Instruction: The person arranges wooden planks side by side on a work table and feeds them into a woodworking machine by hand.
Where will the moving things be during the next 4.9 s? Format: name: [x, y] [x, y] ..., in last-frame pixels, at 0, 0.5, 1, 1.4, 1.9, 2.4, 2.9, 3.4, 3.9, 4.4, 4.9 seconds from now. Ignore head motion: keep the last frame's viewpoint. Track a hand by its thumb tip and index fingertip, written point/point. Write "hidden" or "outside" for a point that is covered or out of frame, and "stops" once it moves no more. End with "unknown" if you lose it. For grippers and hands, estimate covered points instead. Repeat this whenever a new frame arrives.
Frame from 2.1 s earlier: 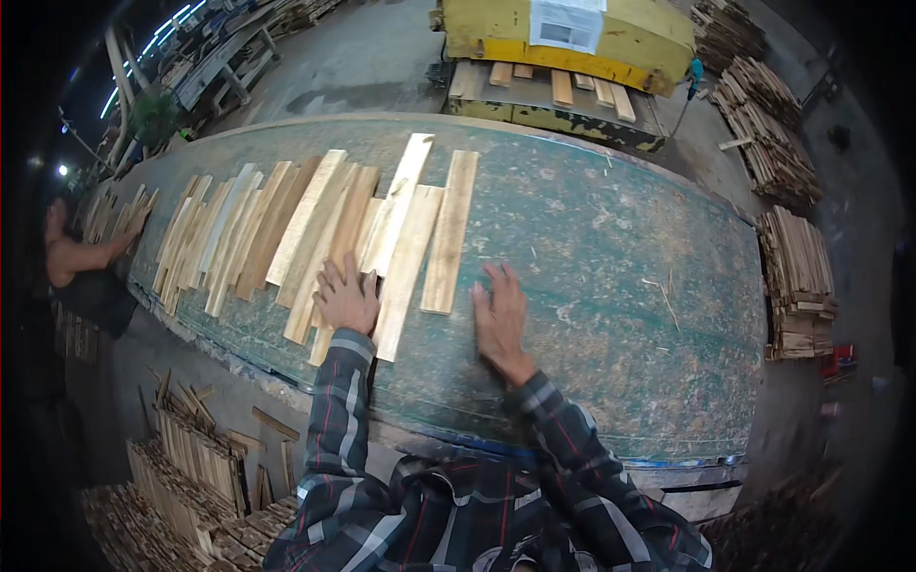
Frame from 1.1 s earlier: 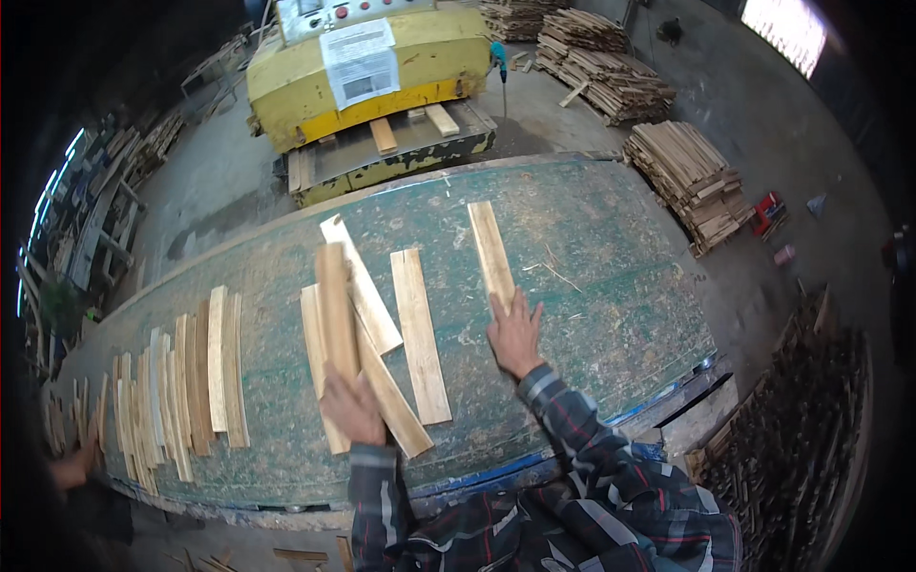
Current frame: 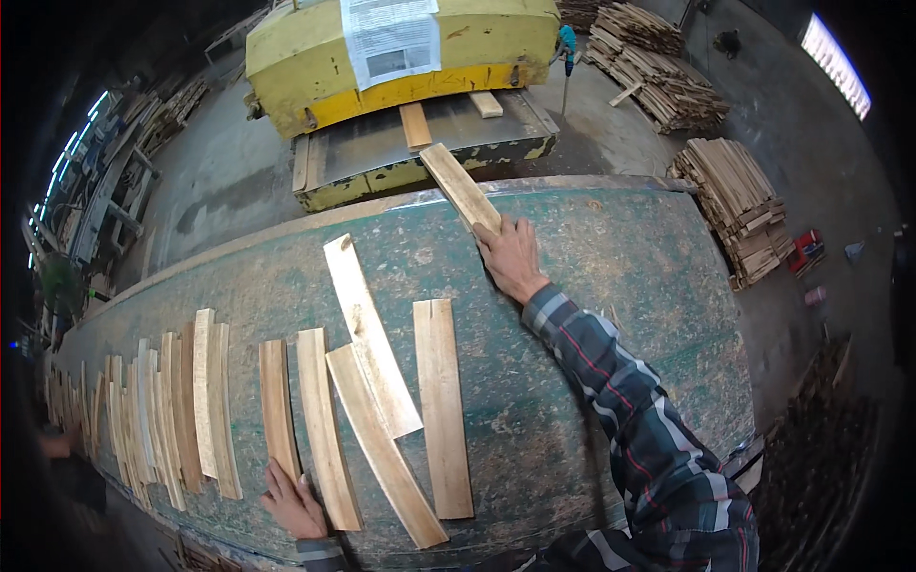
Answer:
light tan wooden plank: [462, 193] [490, 243] [511, 364] [466, 279] [499, 325] [539, 373] [572, 391] [581, 328] [499, 107] hidden hidden
batch of planks with a knotted white one: [365, 422] [380, 411] [364, 389] [342, 313] [415, 341] [420, 371] [443, 384] [457, 366] [423, 115] [416, 107] [416, 107]
batch of planks with a grey one: [162, 412] [162, 412] [162, 412] [162, 412] [162, 412] [162, 412] [162, 412] [162, 412] [162, 412] [162, 412] [251, 408]
left hand: [298, 478]/[271, 460] [331, 468]/[293, 454] [405, 487]/[344, 467] [355, 392]/[311, 369] [423, 425]/[391, 401] [367, 426]/[330, 400] [436, 505]/[392, 444] [449, 479]/[408, 420] [385, 177]/[358, 153] [232, 457]/[197, 445] [207, 431]/[190, 436]
right hand: [485, 240]/[479, 227] [513, 304]/[512, 285] [451, 466]/[487, 413] [452, 368]/[470, 319] [470, 428]/[495, 379] [498, 458]/[530, 414] [510, 508]/[544, 446] [520, 469]/[545, 412] [486, 141]/[497, 117] [551, 432]/[575, 440] [392, 460]/[398, 447]

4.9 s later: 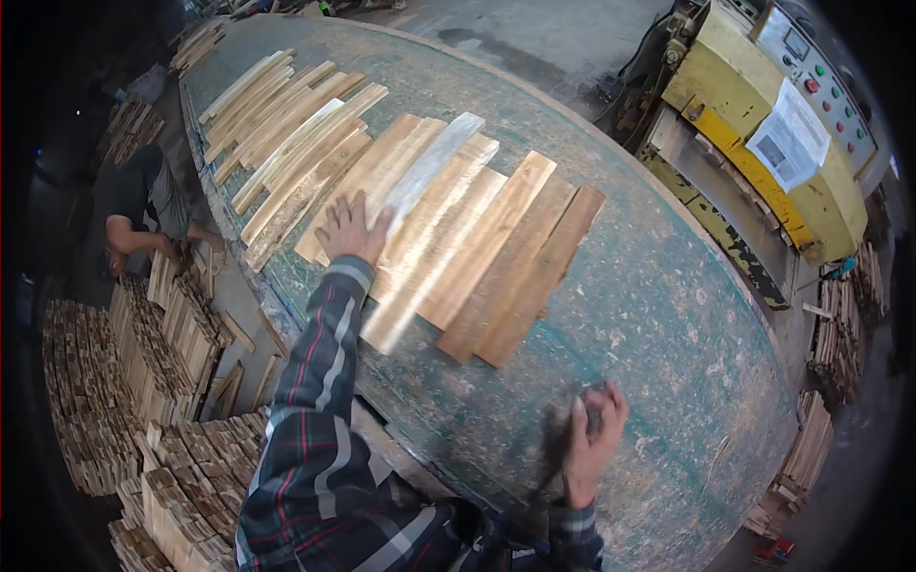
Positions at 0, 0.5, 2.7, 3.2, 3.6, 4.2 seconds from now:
batch of planks with a grey one: [451, 236] [488, 260] [696, 237] [718, 181] stops
left hand: [384, 209]/[350, 194] [418, 228]/[370, 213] [638, 275]/[652, 221] [441, 375]/[436, 347] [307, 287]/[288, 256] [259, 148]/[237, 150]
right hand: [576, 405]/[589, 400] [514, 361]/[581, 335] [694, 333]/[731, 315] [605, 448]/[609, 462] [532, 455]/[537, 462] [533, 374]/[570, 370]

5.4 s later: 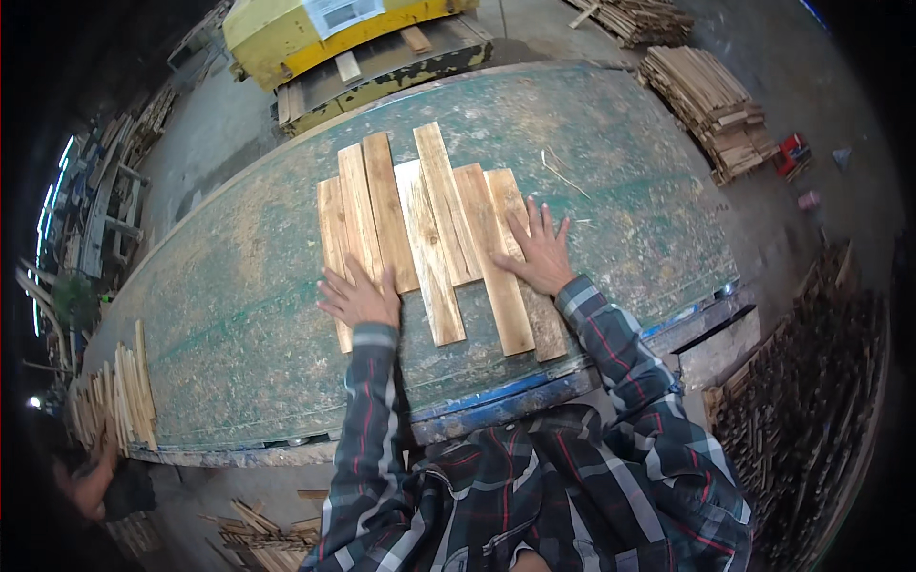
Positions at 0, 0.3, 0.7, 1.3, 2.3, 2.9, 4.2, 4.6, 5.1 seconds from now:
batch of tan and cream planks: [441, 240] [438, 239] [434, 214] [435, 221] [438, 220] [441, 212] [369, 65] stops
reddish tan wooden plank: [335, 257] [343, 270] [336, 248] [321, 158] [321, 146] [345, 219] [321, 71] [321, 71] hidden
batch of mostly brown planks: hidden hidden hidden [139, 295] [139, 295] [139, 295] [139, 295] [274, 326] [226, 393]
left hand: [392, 272]/[351, 259] [467, 336]/[449, 301] [395, 317]/[365, 293] [322, 211]/[309, 193] [318, 198]/[302, 184] [388, 287]/[353, 269] [323, 197]/[304, 175] [311, 418]/[279, 414] [367, 398]/[336, 378]
right hand: [496, 271]/[514, 218] [518, 370]/[525, 310] [508, 299]/[517, 240] [509, 296]/[516, 248] [507, 299]/[520, 242] [517, 287]/[530, 225] [445, 163]/[449, 162] [442, 328]/[441, 318] [338, 325]/[336, 294]

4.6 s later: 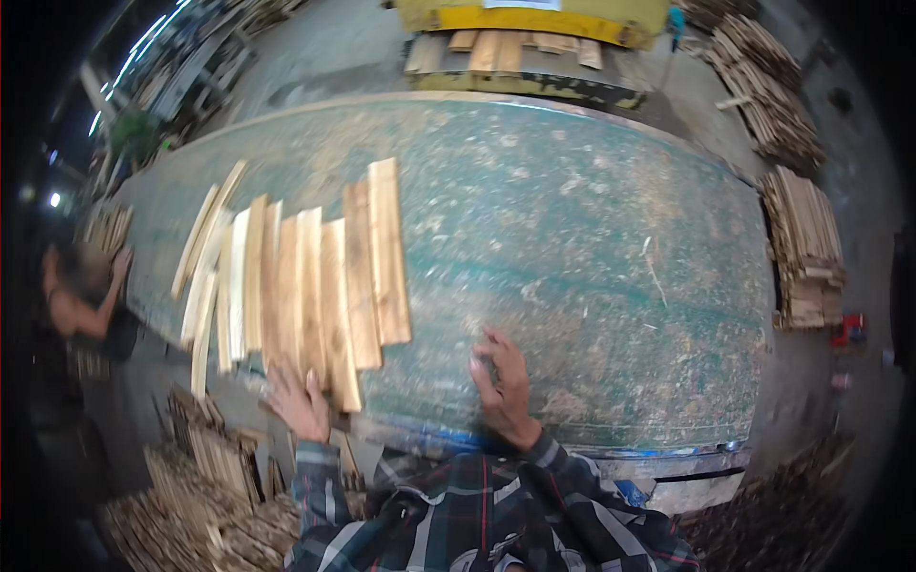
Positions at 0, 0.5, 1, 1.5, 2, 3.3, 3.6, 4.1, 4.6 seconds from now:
batch of tan and cream planks: [522, 49] [522, 49] [522, 49] [486, 51] [435, 52] hidden hidden hidden hidden
batch of mostly brown planks: [315, 286] [258, 339] [237, 302] [269, 274] [247, 293] [310, 286] [316, 289] [325, 285] [438, 274]
golden wooden plank: [389, 250] [382, 246] [439, 193] [492, 110] [428, 191] [376, 260] [385, 261] [390, 266] [537, 262]
left hand: [310, 374]/[281, 356] [371, 381]/[351, 350] [345, 360]/[337, 331] [338, 370]/[333, 346] [346, 365]/[332, 335] [264, 298]/[245, 292] [273, 298]/[255, 293] [271, 284]/[252, 286] [404, 288]/[361, 258]
right hand: [474, 365]/[478, 355] [377, 305]/[389, 274] [432, 252]/[451, 223] [480, 157]/[491, 136] [434, 254]/[445, 229] [361, 350]/[389, 306] [372, 355]/[400, 312] [373, 361]/[401, 317] [496, 359]/[545, 313]

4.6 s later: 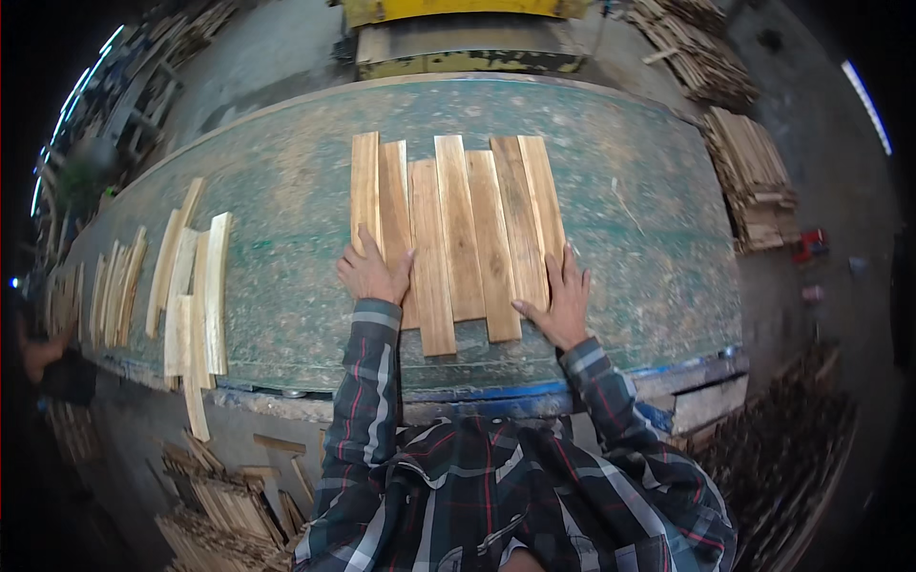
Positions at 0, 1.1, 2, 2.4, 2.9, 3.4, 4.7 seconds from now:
batch of mostly brown planks: [447, 236] [467, 198] [472, 28] [472, 28] hidden hidden hidden
golden wooden plank: [544, 207] [565, 179] hidden hidden hidden hidden hidden
batch of white and tan planks: [189, 293] [189, 293] [189, 293] [218, 293] [242, 287] [303, 256] [328, 251]
left hand: [411, 257]/[362, 235] [462, 294]/[422, 233] [304, 363]/[279, 348] [227, 425]/[197, 411] [248, 359]/[221, 350] [214, 321]/[198, 310] [292, 273]/[273, 255]
right hand: [516, 308]/[553, 257] [508, 286]/[555, 226] [541, 307]/[557, 316] [431, 309]/[445, 318] [276, 321]/[285, 298] [297, 298]/[323, 260] [383, 297]/[425, 263]

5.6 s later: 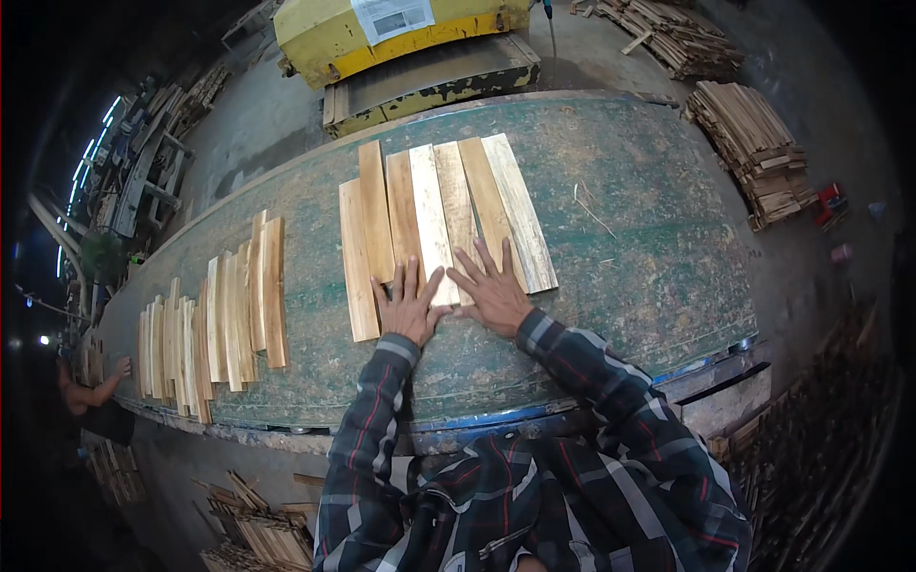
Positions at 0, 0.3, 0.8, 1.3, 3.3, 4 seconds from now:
batch of white and tan planks: [437, 226] [433, 209] [431, 190] [415, 81] stops
batch of mixed light wooden planks: [229, 315] [229, 315] [229, 315] [229, 315] [386, 272] [439, 248]
left hand: [448, 308]/[436, 269] [420, 291]/[376, 254] [404, 288]/[362, 247] [367, 120]/[356, 115] [349, 299]/[311, 303] [399, 310]/[372, 279]
right hand: [452, 314]/[448, 269] [465, 291]/[479, 234] [475, 291]/[493, 231] [454, 95]/[469, 74] [459, 307]/[491, 261] [455, 352]/[486, 292]

